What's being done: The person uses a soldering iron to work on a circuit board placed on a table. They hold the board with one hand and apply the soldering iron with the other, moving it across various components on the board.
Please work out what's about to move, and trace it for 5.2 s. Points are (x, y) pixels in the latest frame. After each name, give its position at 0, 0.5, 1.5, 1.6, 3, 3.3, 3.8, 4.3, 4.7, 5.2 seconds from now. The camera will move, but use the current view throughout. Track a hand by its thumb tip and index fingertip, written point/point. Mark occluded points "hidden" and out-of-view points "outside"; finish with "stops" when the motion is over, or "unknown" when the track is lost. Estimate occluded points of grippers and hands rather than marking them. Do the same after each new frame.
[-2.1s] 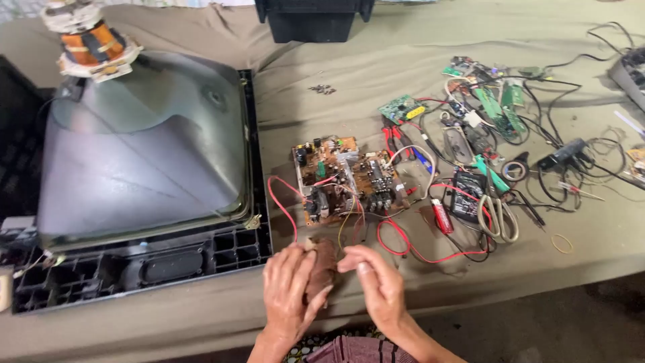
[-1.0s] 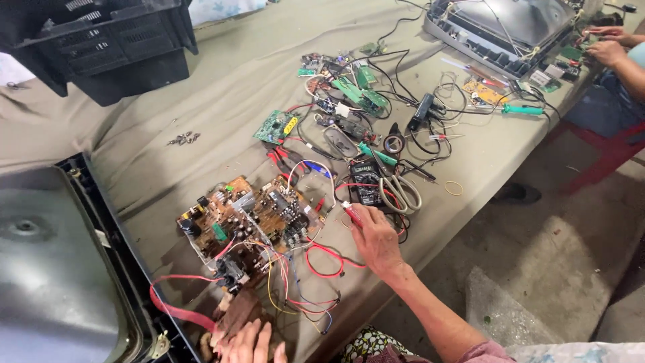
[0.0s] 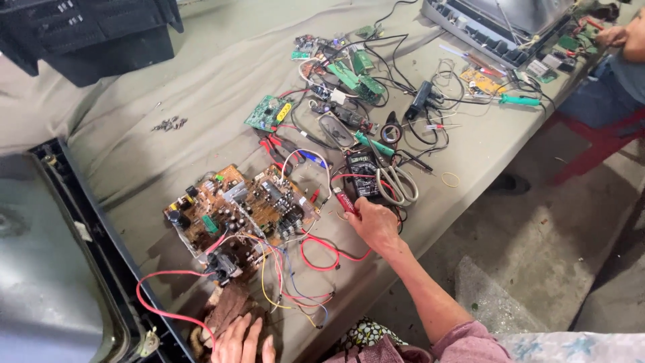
large brown circuit board: (238, 217) (238, 217) (238, 217) (238, 217) (246, 216) (244, 213) (235, 218) (222, 212) (224, 212) (227, 214)
brown rag: (234, 311) (232, 319) (247, 324) stops
left hand: (268, 334)/(260, 318) (271, 342)/(262, 328) (195, 282)/(180, 280) (184, 284)/(173, 281) (195, 241)/(195, 253) (187, 230)/(184, 233) (177, 223)/(166, 228) (173, 227)/(167, 230) (181, 231)/(174, 236) (177, 241)/(175, 252)
right hand: (346, 215)/(360, 212) (323, 216)/(322, 205) (325, 218)/(320, 206) (323, 214)/(319, 203) (310, 216)/(313, 206) (309, 216)/(310, 208) (301, 226)/(302, 218) (363, 180)/(357, 175) (328, 167)/(330, 159) (419, 159)/(423, 156)

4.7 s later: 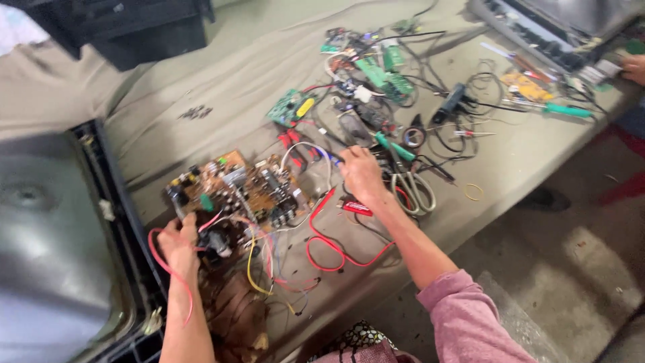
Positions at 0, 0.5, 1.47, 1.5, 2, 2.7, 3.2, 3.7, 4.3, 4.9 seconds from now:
green-handled soldering iron: (388, 143) (388, 143) (396, 135) (396, 133) (411, 110) (445, 123) (443, 137) stops
grey-handled scissors: (407, 186) (407, 186) (407, 186) (407, 186) (407, 186) (407, 186) (407, 186) (411, 183) (394, 149) (377, 110)
left hand: (192, 214)/(186, 218) (189, 223)/(187, 233) (190, 225)/(187, 237) (190, 225)/(187, 237) (191, 224)/(189, 237) (161, 266)/(133, 245) (398, 173)/(399, 158) (401, 181)/(392, 184) (382, 142)/(374, 148) (366, 103)/(360, 109)
right hand: (339, 165)/(342, 157) (438, 164)/(442, 161) (417, 143)/(421, 138) (419, 141)/(423, 136) (433, 117)/(439, 110) (463, 148)/(466, 141) (461, 165)/(462, 156) (463, 164)/(462, 154) (465, 167)/(465, 154) (463, 165)/(461, 150)

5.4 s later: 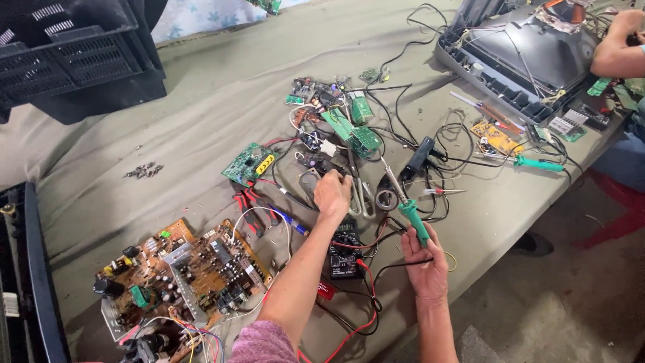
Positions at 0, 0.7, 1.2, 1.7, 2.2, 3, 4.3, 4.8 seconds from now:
green-handled soldering iron: (409, 209) (411, 207) (266, 236) (230, 261) (212, 257) (224, 256) (217, 254) (205, 262)
grey-handled scissors: (357, 190) (350, 203) stops
left hand: (351, 181)/(347, 185) (367, 240)/(361, 223) outside/(267, 352) outside outside outside outside outside
right hand: (428, 242)/(425, 224) (430, 242)/(423, 235) (335, 252)/(316, 233) (272, 238)/(262, 245) (242, 225)/(238, 225) (259, 228)/(255, 230) (252, 229)/(248, 234) (239, 235)/(235, 238)

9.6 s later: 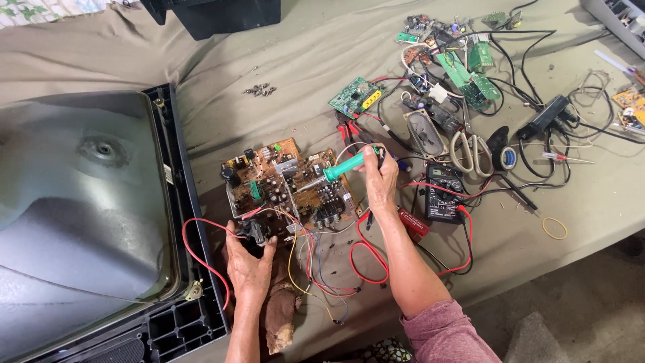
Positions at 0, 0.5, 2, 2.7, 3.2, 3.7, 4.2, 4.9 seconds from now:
green-handled soldering iron: (334, 173) (335, 173) (339, 167) (344, 164) (335, 166) stops
right hand: (369, 149)/(360, 158) (371, 149)/(363, 158) (375, 147)/(367, 153) (380, 146)/(374, 156) (367, 148)/(364, 151) (369, 148)/(365, 150) (378, 145)/(372, 151) (370, 148)/(367, 152)

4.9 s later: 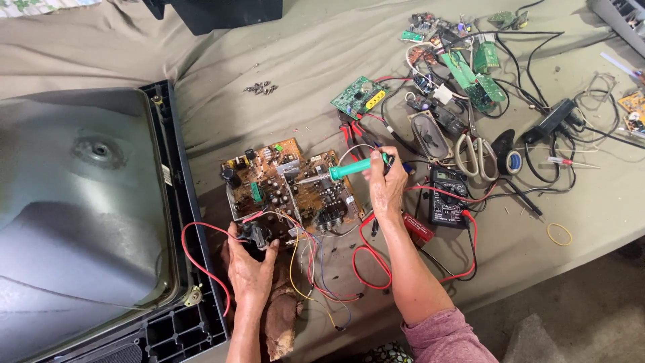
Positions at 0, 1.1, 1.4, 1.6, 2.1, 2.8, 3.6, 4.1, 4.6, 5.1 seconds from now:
large brown circuit board: (288, 190) (285, 192) (282, 197) (280, 198) (278, 198) (281, 190) stops
green-handled soldering iron: (339, 172) (337, 172) (333, 172) (336, 171) (326, 155) (329, 159) (318, 165) (332, 165) stops
right hand: (377, 153)/(373, 156) (382, 154)/(375, 154) (378, 155)/(371, 157) (377, 150)/(373, 149) (359, 124)/(359, 126) (359, 135)/(357, 136) (344, 142)/(348, 145) (361, 139)/(361, 143) stops

